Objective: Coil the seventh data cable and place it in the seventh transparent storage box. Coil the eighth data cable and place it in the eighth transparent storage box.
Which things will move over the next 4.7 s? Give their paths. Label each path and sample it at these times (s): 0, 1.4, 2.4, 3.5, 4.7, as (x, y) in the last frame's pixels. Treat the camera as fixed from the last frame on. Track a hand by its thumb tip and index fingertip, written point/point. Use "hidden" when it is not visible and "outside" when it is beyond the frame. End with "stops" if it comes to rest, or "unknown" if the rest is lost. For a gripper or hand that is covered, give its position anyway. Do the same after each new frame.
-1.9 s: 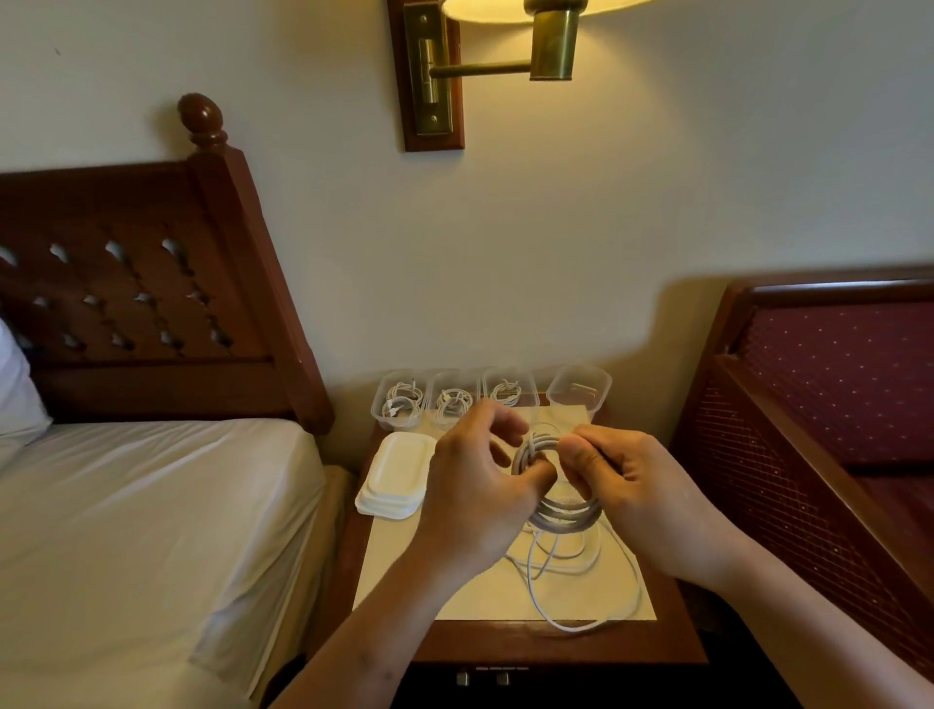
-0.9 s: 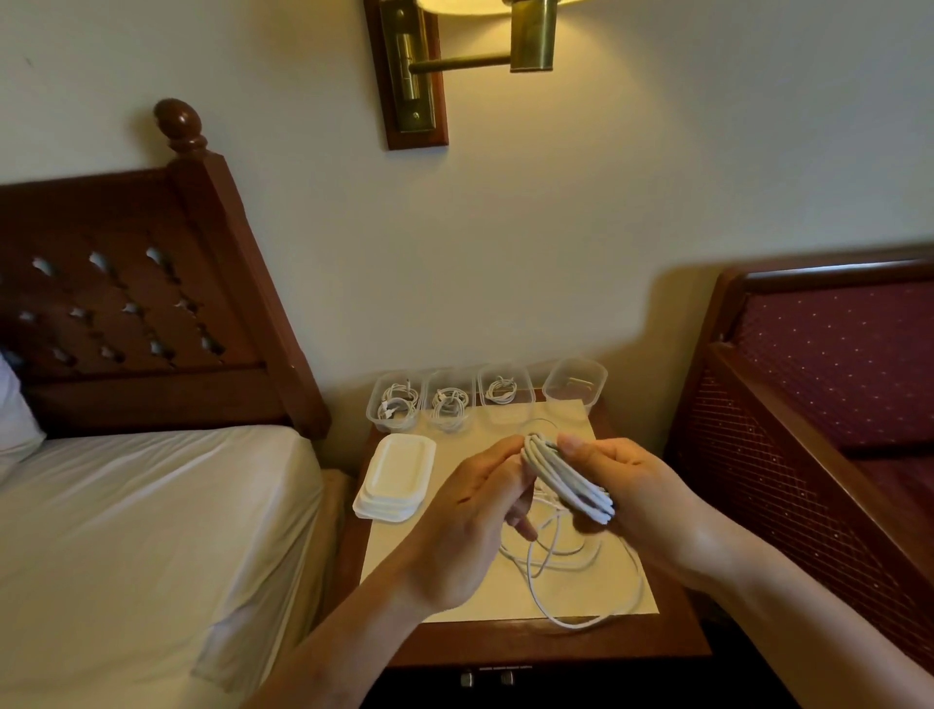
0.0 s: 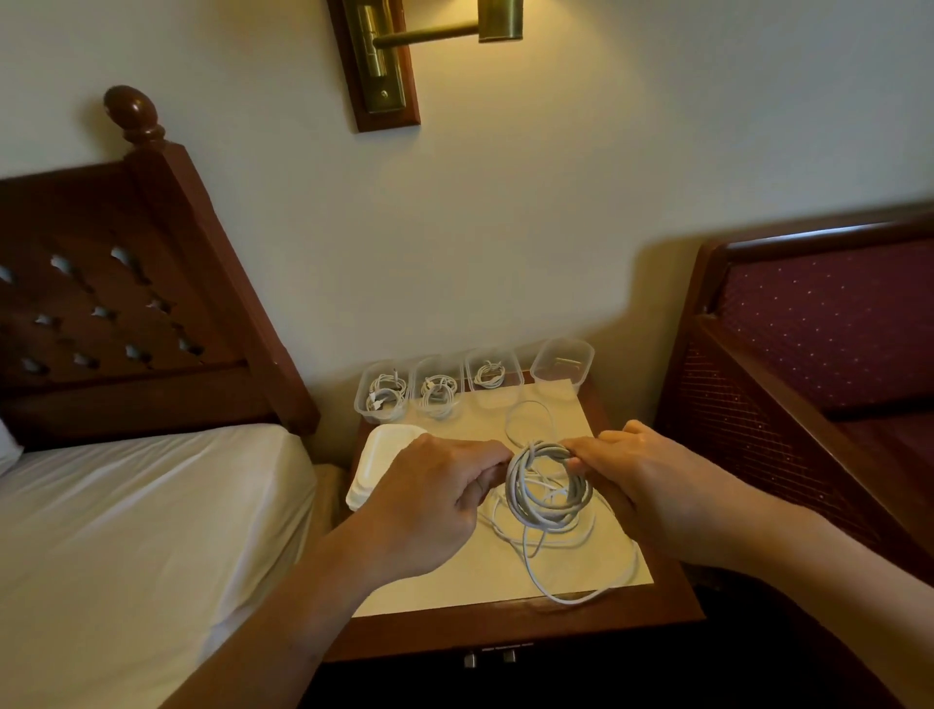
white data cable: (549, 487) (513, 408) (484, 373) (491, 378) (491, 378)
long white data cable: (572, 547) (572, 547) (572, 547) (568, 524) (501, 381)
left hand: (497, 470)/(509, 496) (484, 414)/(504, 419) (508, 447)/(493, 420) (506, 444)/(495, 420) (389, 281)/(377, 288)
right hand: (573, 473)/(547, 463) (526, 397)/(519, 406) (501, 376)/(500, 377) (543, 412)/(558, 413) (538, 400)/(533, 431)

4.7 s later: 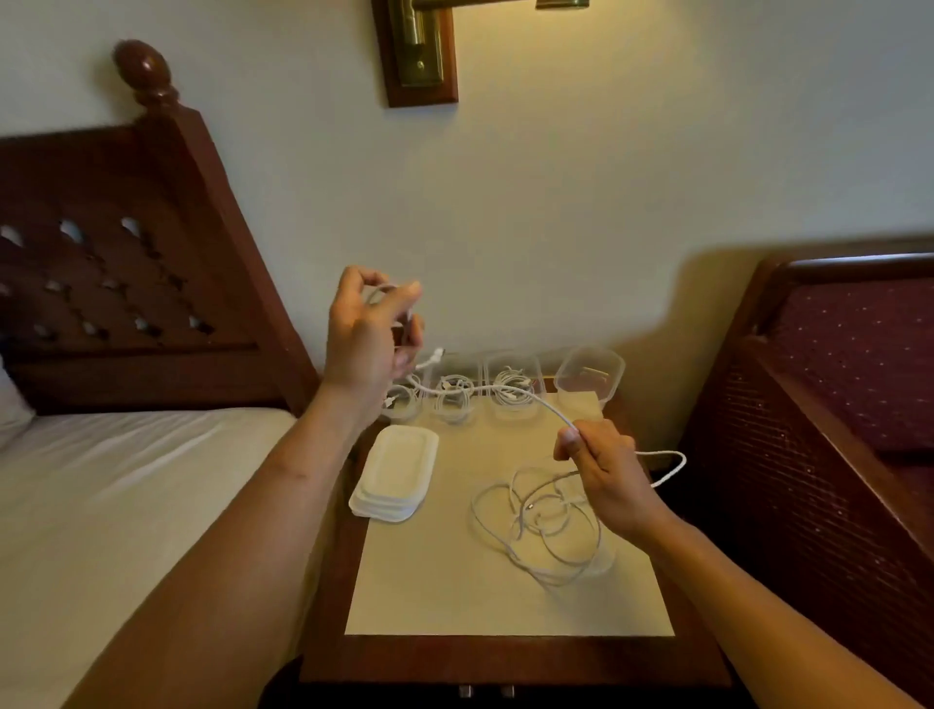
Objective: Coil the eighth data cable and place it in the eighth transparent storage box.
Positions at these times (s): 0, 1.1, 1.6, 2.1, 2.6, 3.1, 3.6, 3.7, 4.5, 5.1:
long white data cable: (525, 398) (520, 395) (468, 337) (514, 419) (524, 405) (496, 394) (521, 354) (519, 357) (379, 408) (447, 431)
thin white data cable: (543, 523) (543, 523) (543, 523) (543, 523) (543, 523) (546, 497) (541, 496) (533, 488) (526, 505) (530, 554)
left hand: (412, 286)/(397, 293) (538, 428)/(508, 395) (485, 320)/(503, 349) (490, 407)/(486, 379) (496, 363)/(470, 394) (479, 389)/(448, 424) (501, 354)/(506, 388) (492, 352)/(500, 384) (393, 385)/(410, 406) (473, 414)/(478, 449)
right hand: (566, 428)/(558, 462) (569, 330)/(550, 342) (489, 513)/(496, 489) (538, 420)/(527, 430) (534, 441)/(527, 454) (541, 406)/(523, 408) (527, 456)/(515, 452) (535, 461)/(523, 444) (550, 477)/(531, 452) (540, 461)/(515, 436)

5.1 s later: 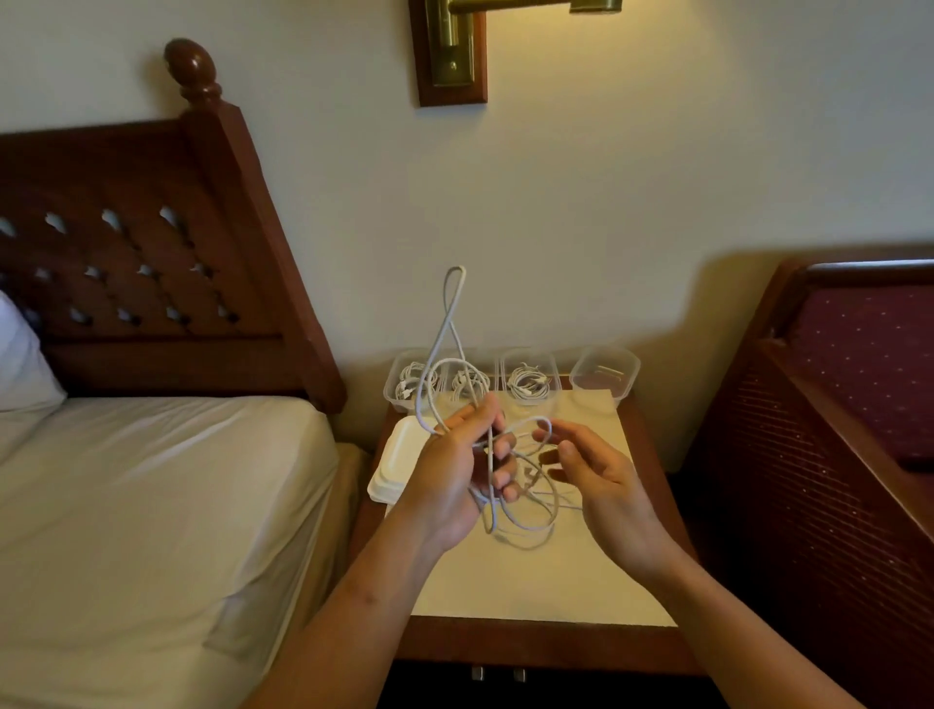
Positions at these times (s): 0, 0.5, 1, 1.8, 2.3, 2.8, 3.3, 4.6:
long white data cable: (470, 417) (483, 487) (615, 600) (588, 623) (608, 631) (563, 644) (536, 517) (544, 555)
left hand: (498, 399)/(503, 431) (511, 466)/(515, 491) (526, 517)/(479, 695) (497, 405)/(488, 453) (543, 473)/(562, 557) (566, 527)/(616, 561) (556, 462)/(599, 443) (552, 472)/(612, 500)
right hand: (561, 447)/(537, 422) (614, 529)/(603, 542) (686, 433)/(641, 462) (597, 510)/(575, 535) (553, 529)/(583, 531) (539, 533)/(545, 575) (538, 545)/(522, 543) (552, 494)/(531, 521)

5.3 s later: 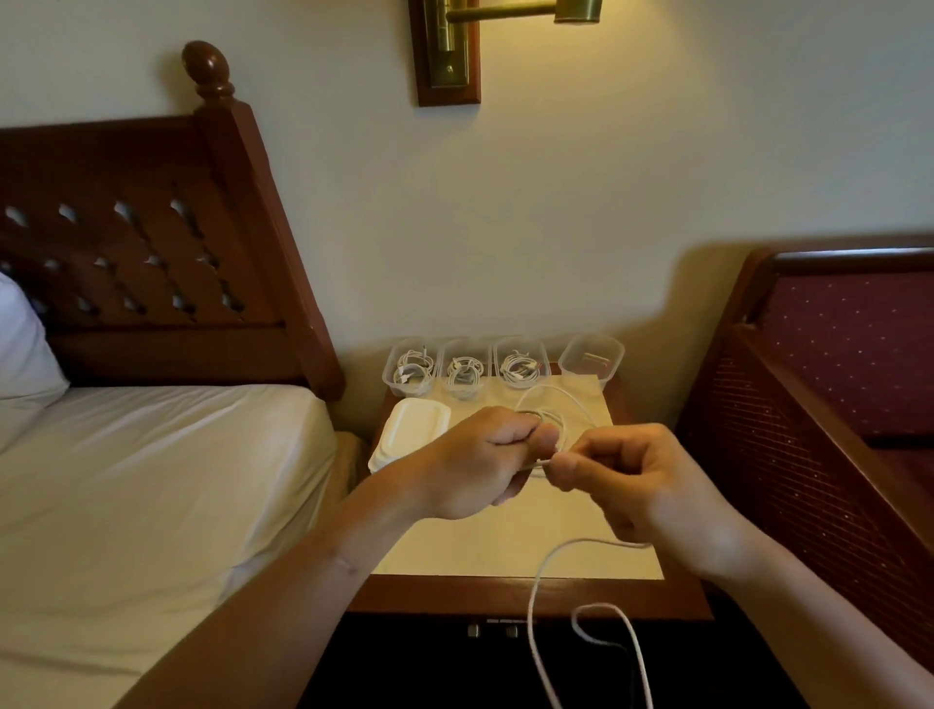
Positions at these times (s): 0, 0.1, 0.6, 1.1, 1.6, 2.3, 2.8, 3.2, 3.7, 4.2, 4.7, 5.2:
long white data cable: (547, 475) (560, 465) (534, 477) (527, 423) (544, 476) (553, 450) (560, 416) (547, 481) (556, 444) (545, 388) (540, 479) (561, 430)
left hand: (544, 430)/(536, 475) (558, 433)/(552, 506) (544, 403)/(582, 452) (540, 374)/(569, 389) (564, 437)/(583, 497) (561, 389)/(609, 409) (565, 433)/(563, 453) (572, 453)/(595, 525) (561, 404)/(596, 446) (569, 400)/(573, 420) (557, 443)/(574, 520) (543, 389)/(573, 436)
right hand: (560, 452)/(565, 486) (571, 440)/(581, 469) (551, 432)/(534, 454) (527, 489)/(508, 506) (581, 450)/(580, 441) (558, 466)/(547, 505) (540, 485)/(547, 523) (579, 464)/(576, 463) (590, 414)/(564, 415) (534, 476)/(520, 494) (574, 445)/(575, 436) (556, 438)/(536, 445)

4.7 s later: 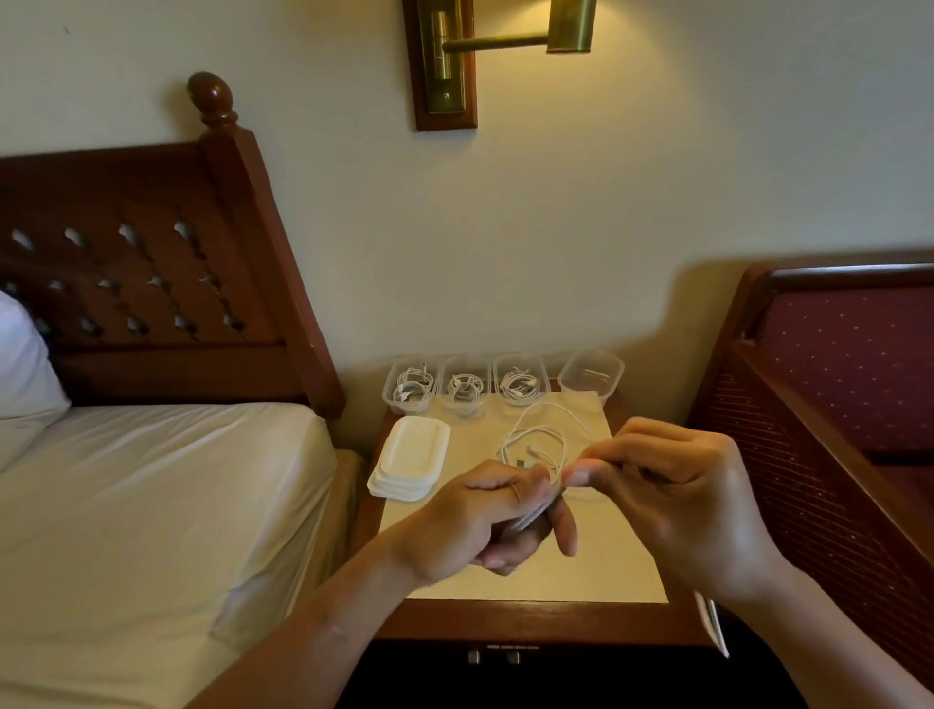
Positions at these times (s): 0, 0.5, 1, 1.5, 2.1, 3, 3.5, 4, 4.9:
long white data cable: (537, 504) (558, 454) (545, 430) (544, 480) (526, 430) (523, 504) (525, 509) (567, 510) (568, 481)
left hand: (554, 467)/(572, 546) (538, 414)/(568, 462) (564, 442)/(544, 466) (549, 450)/(528, 519) (507, 364)/(546, 405) (552, 424)/(546, 468) (546, 490)/(577, 493) (478, 414)/(500, 408) (569, 449)/(580, 451)
right hand: (570, 469)/(572, 460) (554, 460)/(533, 468) (539, 499)/(546, 539) (562, 444)/(562, 444) (536, 492)/(515, 499) (555, 511)/(535, 492) (554, 512)/(536, 500) (584, 515)/(571, 503) (590, 441)/(588, 438)

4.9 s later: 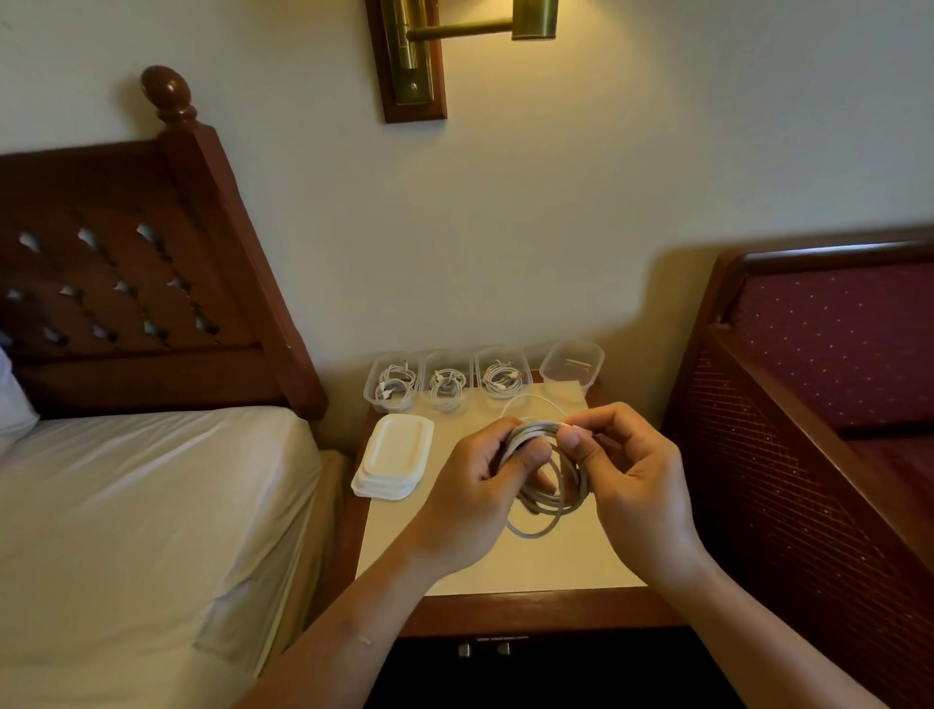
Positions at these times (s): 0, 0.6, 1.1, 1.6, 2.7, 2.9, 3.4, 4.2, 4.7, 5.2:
long white data cable: (544, 474) (552, 458) (563, 459) (543, 481) (553, 481) (540, 470) (534, 472) (542, 473) (538, 482) (544, 464)
left hand: (545, 442)/(556, 443) (534, 415)/(566, 455) (509, 427)/(517, 463) (508, 437)/(517, 468) (534, 407)/(557, 452) (520, 391)/(540, 433) (513, 393)/(527, 434) (524, 417)/(535, 461) (522, 408)/(544, 444) (534, 402)/(562, 438)
right hand: (565, 432)/(563, 430) (591, 411)/(578, 417) (587, 414)/(584, 414) (551, 442)/(549, 432) (580, 377)/(566, 389) (569, 391)/(561, 394) (577, 446)/(524, 451) (559, 451)/(551, 412) (543, 448)/(537, 427) (570, 409)/(563, 417)

